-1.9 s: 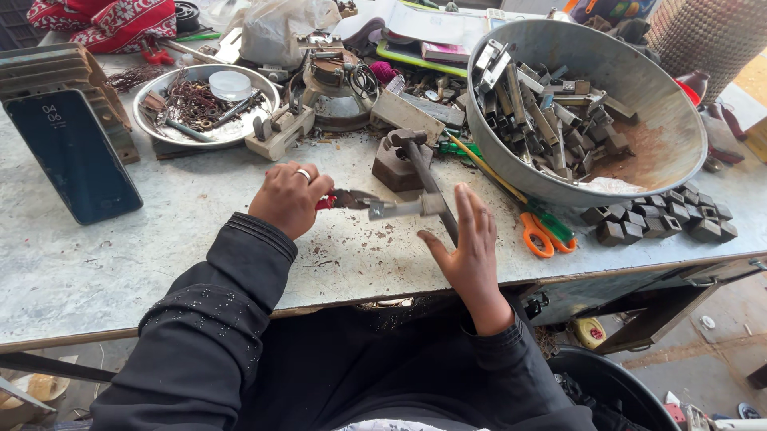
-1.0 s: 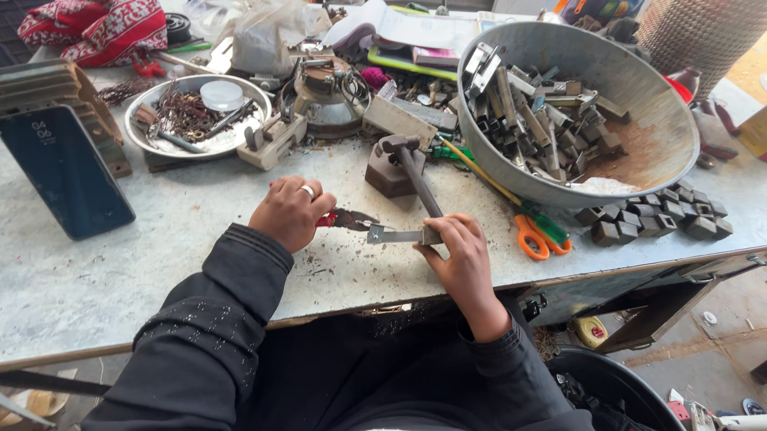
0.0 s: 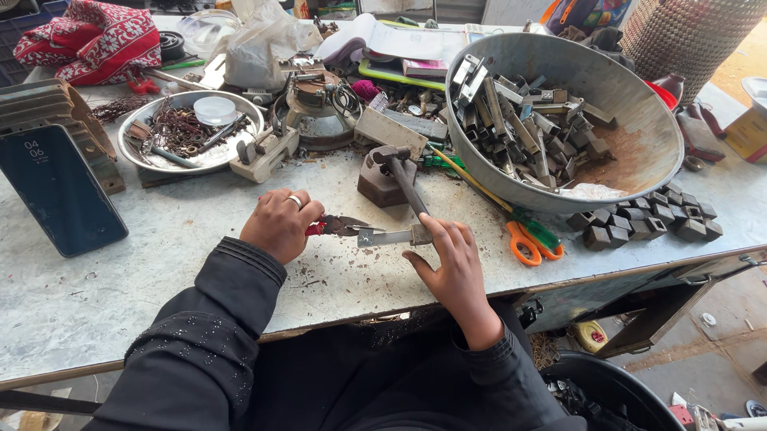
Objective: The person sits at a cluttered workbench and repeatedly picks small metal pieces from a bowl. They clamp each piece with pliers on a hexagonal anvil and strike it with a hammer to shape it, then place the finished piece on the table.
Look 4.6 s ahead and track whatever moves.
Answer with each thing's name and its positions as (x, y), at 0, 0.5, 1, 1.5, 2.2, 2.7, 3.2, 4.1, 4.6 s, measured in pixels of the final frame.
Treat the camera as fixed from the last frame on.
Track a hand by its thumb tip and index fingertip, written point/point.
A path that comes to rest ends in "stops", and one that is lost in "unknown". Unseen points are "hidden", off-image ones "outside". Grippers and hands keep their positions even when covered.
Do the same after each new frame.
red-handled pliers: (331, 225) (333, 227) (339, 223) (299, 184) (306, 188) (309, 194) (304, 191) (304, 185) (337, 217)
metal strip with block end: (395, 237) (397, 245) (406, 238) (366, 155) (371, 168) (365, 184) (362, 179) (368, 158) (404, 205)
hammer: (406, 189) (406, 189) (406, 189) (414, 198) (504, 185) (429, 195) (436, 174) (439, 182) (443, 197)
left hand: (305, 217)/(316, 210) (308, 215)/(316, 212) (318, 216)/(323, 211) (289, 196)/(288, 183) (286, 195)/(288, 191) (280, 196)/(283, 197) (277, 194)/(280, 193) (287, 199)/(287, 191) (329, 228)/(328, 218)
right hand: (403, 256)/(423, 214) (404, 260)/(412, 219) (414, 249)/(426, 227) (414, 249)/(441, 203) (467, 258)/(501, 221) (452, 264)/(463, 223) (461, 240)/(462, 203) (463, 234)/(458, 202) (421, 222)/(428, 167)

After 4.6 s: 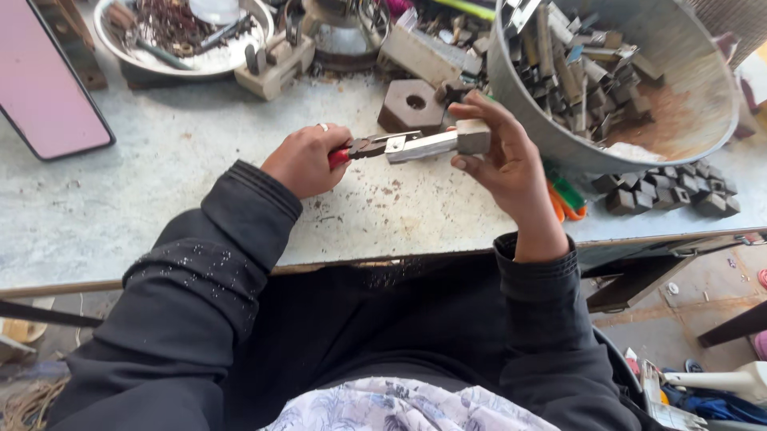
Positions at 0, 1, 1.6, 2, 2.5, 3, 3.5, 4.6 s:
metal strip with block end: (436, 144) (415, 170) (419, 172) (407, 174) stops
left hand: (346, 160)/(346, 149) (326, 143)/(336, 130) (343, 157)/(331, 144) (345, 170)/(332, 140) (337, 132)/(302, 94) (194, 68)/(97, 43) (235, 81)/(156, 41) (96, 37)/(3, 27)
right hand: (455, 164)/(474, 102) (432, 159)/(429, 166) (428, 165)/(439, 159) (416, 181)/(425, 162) stops

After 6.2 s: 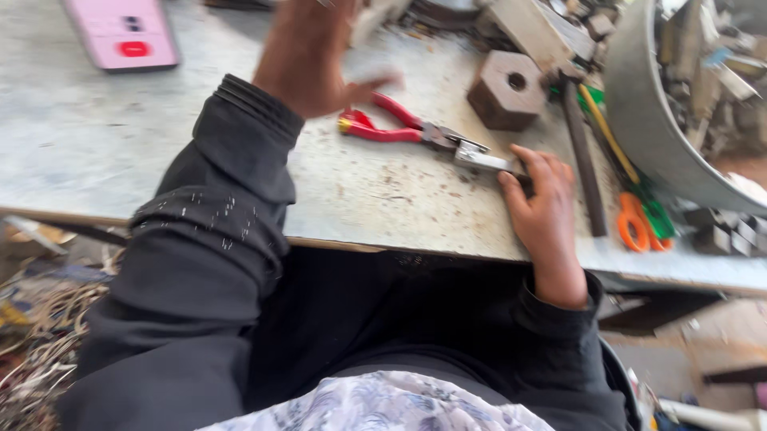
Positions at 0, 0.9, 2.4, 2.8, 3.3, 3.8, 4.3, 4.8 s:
red-handled pliers: (429, 133) (426, 129) (423, 127) (423, 126) (419, 117) stops
left hand: (377, 86)/outside (407, 139)/(390, 92) (399, 131)/(390, 90) (397, 122)/(394, 83) (388, 83)/(381, 76) (383, 85)/(380, 74) (383, 94)/(383, 75) (386, 97)/(383, 71)
right hand: (503, 177)/(515, 150) (503, 172)/(520, 152) (499, 188)/(520, 167) (506, 194)/(519, 165) (491, 187)/(529, 147) (499, 175)/(528, 156) (507, 181)/(519, 155) (497, 184)/(527, 145)

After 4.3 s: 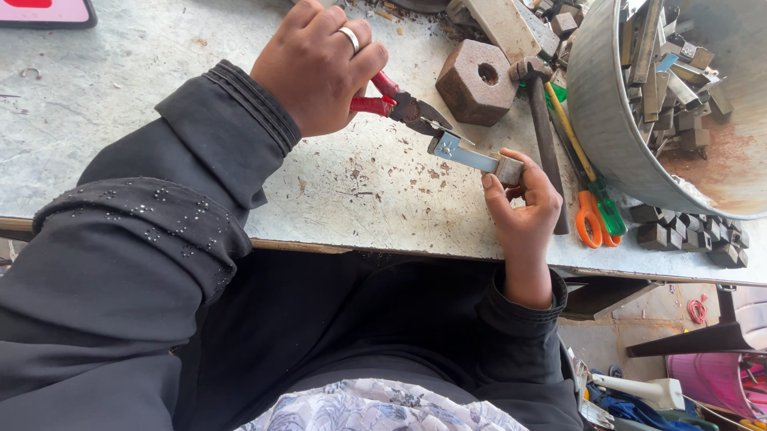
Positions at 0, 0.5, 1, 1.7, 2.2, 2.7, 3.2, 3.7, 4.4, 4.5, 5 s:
metal strip with block end: (475, 159) (474, 155) (471, 155) (462, 162) (469, 162) (463, 166) (453, 163) (454, 167) (455, 166) (456, 168) (464, 168)
left hand: (365, 76)/(366, 56) (367, 81)/(366, 51) (360, 75)/(363, 54) (363, 69)/(368, 51) (364, 81)/(375, 54) (370, 77)/(373, 53) (376, 67)/(376, 50) (379, 68)/(374, 54) (358, 74)/(363, 53) stops
right hand: (489, 178)/(502, 151) (480, 180)/(511, 141) (480, 177)/(504, 151) (469, 183)/(485, 153) (470, 184)/(495, 147) (464, 188)/(492, 144) (458, 186)/(477, 154) (456, 186)/(482, 164) (468, 193)/(479, 158) (469, 196)/(480, 160) (492, 183)/(482, 158)

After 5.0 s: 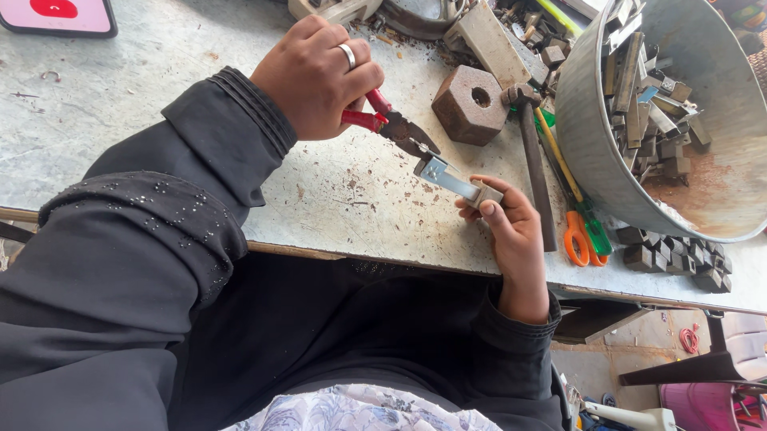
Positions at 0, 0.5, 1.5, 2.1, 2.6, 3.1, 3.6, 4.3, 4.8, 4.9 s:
red-handled pliers: (393, 125) (400, 126) (419, 145) (425, 159) (417, 130) (376, 82) (376, 83) stops
metal strip with block end: (459, 186) (466, 178) (485, 193) (485, 207) (497, 158) (450, 95) (451, 97) (445, 97) (440, 101) (451, 97)
hammer: (533, 156) (533, 156) (533, 156) (533, 156) (533, 156) (533, 156) (534, 149) (404, 189) (504, 151) (433, 180)
left hand: (365, 95)/(367, 77) (369, 89)/(372, 83) (397, 119)/(388, 111) (402, 132)/(387, 123) (386, 117)/(369, 105) (331, 69)/(331, 65) (336, 72)/(332, 67) (328, 68)/(327, 68) (334, 74)/(325, 70) (333, 75)/(329, 72)
right hand: (485, 201)/(476, 177) (488, 194)/(494, 174) (497, 197)/(520, 184) (516, 200)/(508, 210) (540, 208)/(572, 168) (513, 191)/(553, 170) (529, 202)/(553, 172) (455, 239)/(443, 221) (502, 239)/(505, 205) (470, 258)/(468, 232)

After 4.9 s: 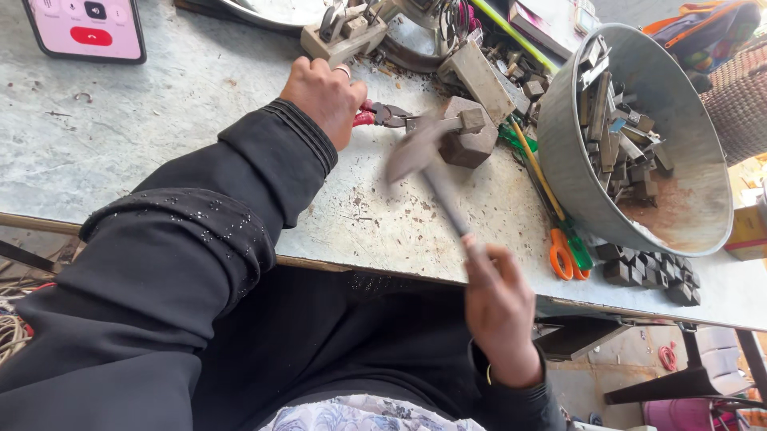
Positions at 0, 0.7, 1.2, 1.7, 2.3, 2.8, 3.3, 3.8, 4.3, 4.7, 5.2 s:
red-handled pliers: (380, 114) (392, 117) (395, 118) (391, 116) (390, 115) (392, 96) (393, 105) (393, 85) (390, 76) (381, 53) (402, 85)
metal strip with block end: (449, 123) (446, 130) (454, 133) (458, 131) (463, 129) (481, 90) (475, 118) (439, 114) (436, 105) (429, 72) (451, 102)
hammer: (441, 194) (482, 171) (491, 175) (507, 172) (533, 170) (534, 170) (532, 170) (514, 179) (522, 191) (454, 194) (491, 180)
left hand: (345, 102)/(341, 99) (367, 117)/(362, 107) (362, 104)/(361, 101) (357, 110)/(356, 103) (356, 125)/(352, 105) (379, 123)/(359, 107) (373, 124)/(361, 113) (376, 106)/(366, 92) (372, 95)/(367, 78) (368, 73)/(360, 59) (388, 93)/(386, 76)
right hand: (471, 266)/(469, 241) (493, 239)/(493, 202) (496, 240)/(503, 204) (510, 233)/(523, 204) (523, 230)/(548, 202) (524, 230)/(550, 203) (521, 230)/(538, 202) (510, 232)/(526, 204) (514, 264)/(531, 233) (472, 253)/(483, 217) (491, 240)/(507, 206)

